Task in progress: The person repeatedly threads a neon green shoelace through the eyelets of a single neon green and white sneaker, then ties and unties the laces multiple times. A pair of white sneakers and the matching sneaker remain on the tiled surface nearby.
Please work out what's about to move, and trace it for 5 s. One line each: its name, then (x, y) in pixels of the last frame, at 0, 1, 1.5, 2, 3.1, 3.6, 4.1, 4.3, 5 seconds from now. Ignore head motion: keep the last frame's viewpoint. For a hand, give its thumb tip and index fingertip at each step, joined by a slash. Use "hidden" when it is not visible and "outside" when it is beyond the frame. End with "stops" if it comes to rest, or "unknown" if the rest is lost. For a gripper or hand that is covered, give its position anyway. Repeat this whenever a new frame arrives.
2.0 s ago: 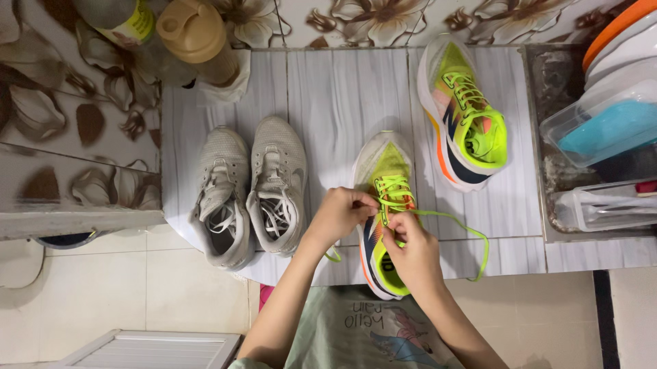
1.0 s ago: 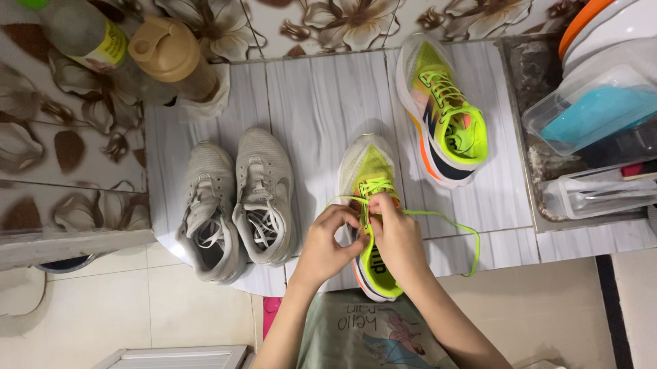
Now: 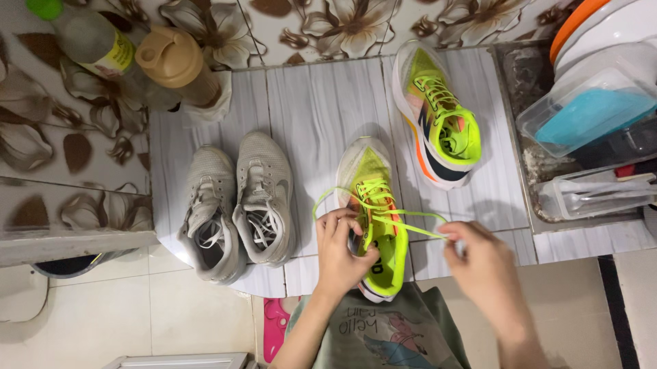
neon green and white sneaker: (372, 217) (371, 217) (374, 215) (372, 217) (376, 217) (373, 210) (373, 206) (373, 205) (367, 201)
neon green shoelace: (388, 213) (375, 207) (379, 209) (370, 203) (383, 215) (369, 203) (369, 199) (369, 194) (372, 203)
left hand: (368, 246)/(356, 233) (361, 224)/(352, 223) (361, 226)/(353, 219) (364, 228)/(356, 221) (372, 234)/(356, 220) (365, 225)/(356, 212) (367, 213)/(360, 209) (364, 215)/(358, 213) (358, 218)/(354, 212)
right hand: (448, 248)/(444, 229) (398, 246)/(400, 242) (414, 248)/(412, 234) (374, 234)/(373, 228) (422, 243)/(421, 235) (380, 205)/(379, 200) (374, 208)/(374, 201) (375, 206)/(379, 202) (395, 215)/(396, 203)

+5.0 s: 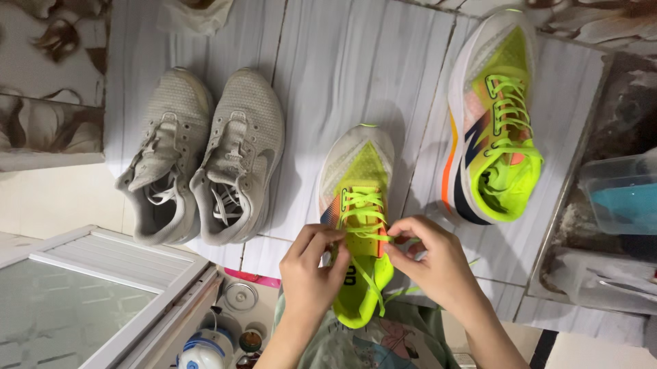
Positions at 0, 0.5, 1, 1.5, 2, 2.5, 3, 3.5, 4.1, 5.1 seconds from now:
neon green and white sneaker: (359, 224) (362, 223) (359, 225) (354, 235) (351, 247) (361, 279) (361, 279) (361, 279) (361, 279) (349, 233)
neon green shoelace: (365, 228) (367, 229) (367, 234) (389, 246) (413, 273) (417, 233) (448, 268) (453, 275) (410, 252) (371, 260)
left hand: (341, 243)/(337, 236) (339, 244)/(335, 238) (349, 250)/(337, 236) (358, 241)/(361, 233) (370, 245)/(371, 235) (390, 256)/(404, 244) (417, 267)/(424, 255) (430, 291)/(467, 277) (395, 231)/(426, 219) (336, 200)/(353, 175)
right hand: (388, 250)/(394, 234) (403, 257)/(410, 249) (410, 276)/(410, 272) (442, 290)/(444, 285) (470, 328)/(474, 319) (398, 244)/(399, 226) (448, 270)/(467, 259) (450, 259)/(450, 237) (413, 285)/(411, 278) (381, 227)/(379, 214)

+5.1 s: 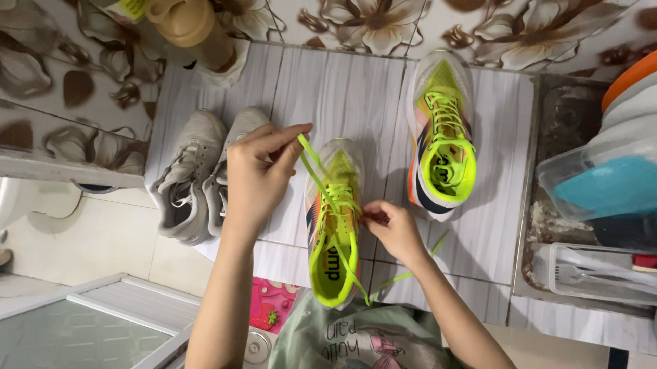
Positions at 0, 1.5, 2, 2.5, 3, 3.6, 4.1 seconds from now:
neon green and white sneaker: (335, 221) (332, 211) (329, 211) (341, 205) (337, 215) (338, 222) (338, 222)
neon green shoelace: (326, 190) (341, 199) (343, 194) (344, 192) (341, 205) (355, 206) (358, 187)
left hand: (298, 141)/(307, 121) (350, 231)/(349, 213) (352, 225)/(352, 221) (346, 236)/(345, 223) (324, 252)/(320, 248) (330, 158)/(321, 158) (310, 160)/(309, 157)
right hand: (366, 221)/(364, 210) (365, 213)/(364, 199) (369, 215)/(370, 202) (365, 249)/(368, 224) (367, 236)/(376, 228) (390, 177)/(393, 165) (397, 162)/(397, 153)

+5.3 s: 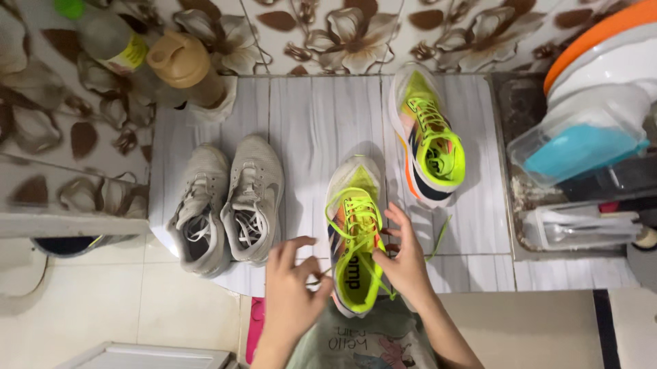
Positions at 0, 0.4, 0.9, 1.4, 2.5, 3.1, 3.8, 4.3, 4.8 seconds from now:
neon green shoelace: (358, 228) (365, 233) (367, 218) (370, 243) (375, 230) (369, 229) (369, 223) (376, 225) (379, 227)
left hand: (324, 279)/(316, 278) (343, 269)/(339, 249) (377, 248)/(373, 246) (343, 314)/(339, 309) (374, 281)/(367, 285) (365, 305)/(354, 301) (350, 238)/(347, 225) (366, 237)/(369, 226) (376, 234)/(379, 223)
right hand: (374, 252)/(391, 204) (376, 251)/(392, 206) (379, 253)/(390, 249) (385, 248)/(398, 250) (393, 251)/(402, 255) (389, 250)/(397, 247) (386, 229)/(384, 221) (390, 236)/(380, 222) (386, 236)/(380, 228)

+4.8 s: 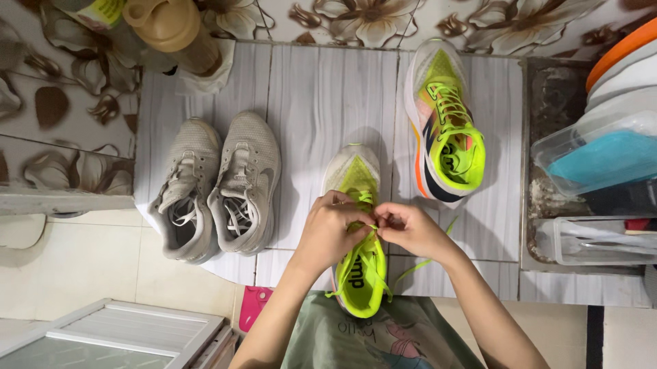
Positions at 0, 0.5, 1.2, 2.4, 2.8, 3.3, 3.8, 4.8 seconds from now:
neon green and white sneaker: (356, 228) (355, 228) (352, 228) (356, 231) (356, 231) (357, 229) (359, 230) (354, 213)
left hand: (366, 233)/(370, 221) (365, 231)/(364, 223) (362, 231)/(359, 222) (373, 238)/(369, 232) (370, 245)/(365, 233) (369, 257)/(364, 250) (359, 251)/(347, 237) (362, 233)/(360, 217)
right hand: (379, 233)/(373, 223) (378, 229)/(382, 223) (379, 226)/(379, 213) (381, 230)/(386, 213) (379, 249)/(385, 224) (382, 248)/(394, 250) (382, 243)/(386, 224) (394, 245)/(397, 228)

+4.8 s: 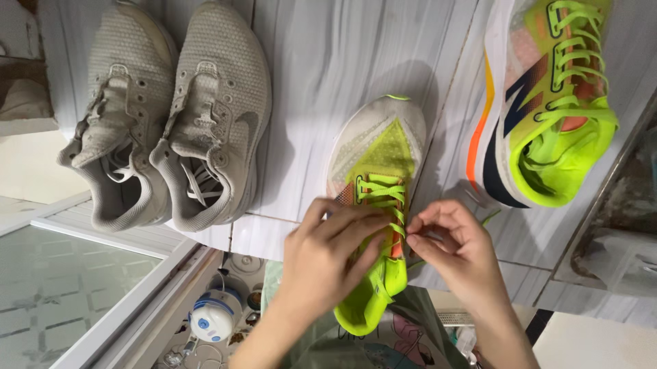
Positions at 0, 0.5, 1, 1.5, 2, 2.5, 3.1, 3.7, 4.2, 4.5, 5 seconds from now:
neon green and white sneaker: (374, 211) (372, 218) (373, 219) (373, 224) (370, 231) (365, 236) (369, 230) (373, 232) (373, 240) (364, 241) (375, 232)
neon green shoelace: (386, 207) (394, 234) (390, 200) (386, 201) (392, 207) (390, 215) (397, 196) (397, 206) (400, 204) (387, 212) (382, 234)
left hand: (380, 243)/(383, 222) (385, 246)/(385, 233) (387, 245)/(381, 241) (389, 247)/(385, 236) (389, 255)/(390, 239) (391, 250)/(388, 242) (396, 244)/(398, 234) (397, 247)/(398, 236) (392, 250)/(391, 247) (393, 250)/(394, 244) (360, 255)/(348, 249)
right hand: (415, 241)/(424, 220) (405, 244)/(411, 222) (403, 246)/(404, 218) (401, 238)/(405, 209) (416, 223)/(409, 211) (413, 234)/(410, 223) (424, 204)/(423, 200) (417, 219)/(422, 215) (419, 213)/(420, 208) (404, 222)/(414, 219) (412, 246)/(431, 218)

